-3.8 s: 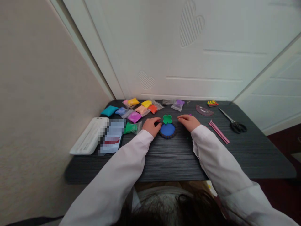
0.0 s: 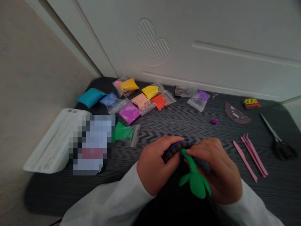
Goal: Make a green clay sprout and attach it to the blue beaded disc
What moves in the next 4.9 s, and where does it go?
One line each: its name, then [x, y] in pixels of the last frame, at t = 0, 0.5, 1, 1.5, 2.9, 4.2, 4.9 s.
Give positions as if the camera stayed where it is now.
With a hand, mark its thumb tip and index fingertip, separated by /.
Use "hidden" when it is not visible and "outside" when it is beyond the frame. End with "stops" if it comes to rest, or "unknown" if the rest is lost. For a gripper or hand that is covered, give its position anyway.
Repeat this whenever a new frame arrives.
green clay sprout: [195, 176] [194, 177] [192, 176] [187, 175] [179, 155] [170, 142] [167, 135]
blue clay disc with dark beaded rim: [185, 154] [182, 155] [183, 156] [181, 154] [173, 147] [174, 150] [178, 150]
left hand: [180, 154]/[184, 142] [180, 155]/[186, 142] [180, 156]/[186, 144] [180, 154]/[186, 143] [173, 147]/[177, 130] [169, 143]/[173, 133] [173, 140]/[172, 133]
right hand: [190, 163]/[187, 155] [190, 162]/[187, 154] [189, 161]/[186, 153] [190, 160]/[186, 156] [183, 148]/[178, 142] unknown

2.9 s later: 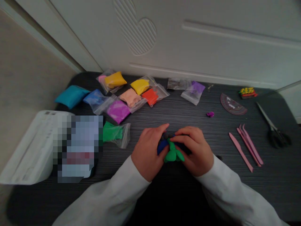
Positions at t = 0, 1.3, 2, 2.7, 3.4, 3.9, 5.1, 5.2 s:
green clay sprout: [173, 153] [165, 139] [160, 133] [174, 162] [183, 163] stops
blue clay disc with dark beaded rim: [167, 146] [169, 147] [172, 148] [172, 146] stops
small dark clay bead: hidden [237, 180] [237, 180] [173, 133] stops
small dark clay bead: hidden hidden [182, 131] [182, 131] [182, 131] [182, 131] [179, 133] [177, 135]
left hand: [167, 145]/[170, 127] [164, 140]/[167, 130] [166, 138]/[165, 130] [166, 158]/[172, 149] [171, 160]/[178, 155] stops

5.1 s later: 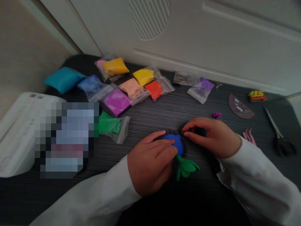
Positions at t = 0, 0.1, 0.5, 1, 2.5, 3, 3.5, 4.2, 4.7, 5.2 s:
right hand: [186, 135]/[182, 132] [185, 136]/[181, 134] [181, 136]/[179, 135] [190, 132]/[184, 127] unknown

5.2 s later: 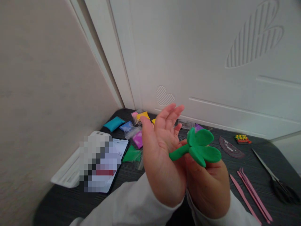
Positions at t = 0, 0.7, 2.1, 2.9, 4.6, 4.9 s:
green clay sprout: [197, 148] [239, 128] [205, 123] [226, 143] [264, 159] [265, 156]
left hand: [143, 117]/[176, 104] [221, 130]/[233, 130] [218, 132]/[227, 125] [213, 144]/[223, 131] unknown
right hand: [185, 158]/[186, 144] [230, 139]/[226, 128] [211, 141]/[217, 128] [283, 175]/[260, 126] unknown

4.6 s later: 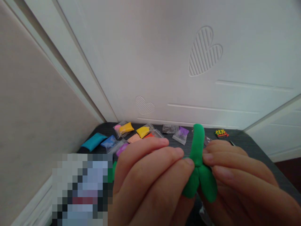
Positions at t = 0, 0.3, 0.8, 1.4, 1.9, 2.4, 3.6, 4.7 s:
green clay sprout: [198, 165] [198, 163] [198, 163] [197, 160] [198, 161] [194, 156] [200, 153] [196, 152]
left hand: [201, 184]/[199, 170] [204, 184]/[201, 165] [203, 180]/[203, 166] [189, 171]/[195, 159] [197, 175]/[197, 161] [181, 165]/[188, 150] [183, 163]/[199, 151] [182, 164]/[196, 158]

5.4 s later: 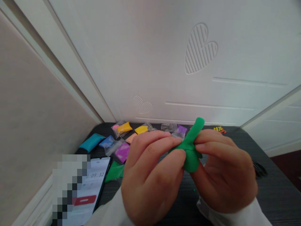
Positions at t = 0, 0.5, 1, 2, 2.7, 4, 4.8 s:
green clay sprout: [190, 147] [185, 148] [188, 154] [189, 152] [186, 150] [180, 151] [183, 157]
left hand: [177, 157]/[188, 154] [177, 160]/[187, 151] [181, 162]/[186, 152] [180, 160]/[185, 151] [177, 160]/[186, 157] [179, 144]/[176, 141] [177, 149]/[177, 144]
right hand: [189, 157]/[197, 149] [184, 155]/[193, 141] [187, 162]/[194, 144] [185, 161]/[192, 144] [184, 159]/[192, 144] [189, 158]/[187, 140] [189, 163]/[187, 147]

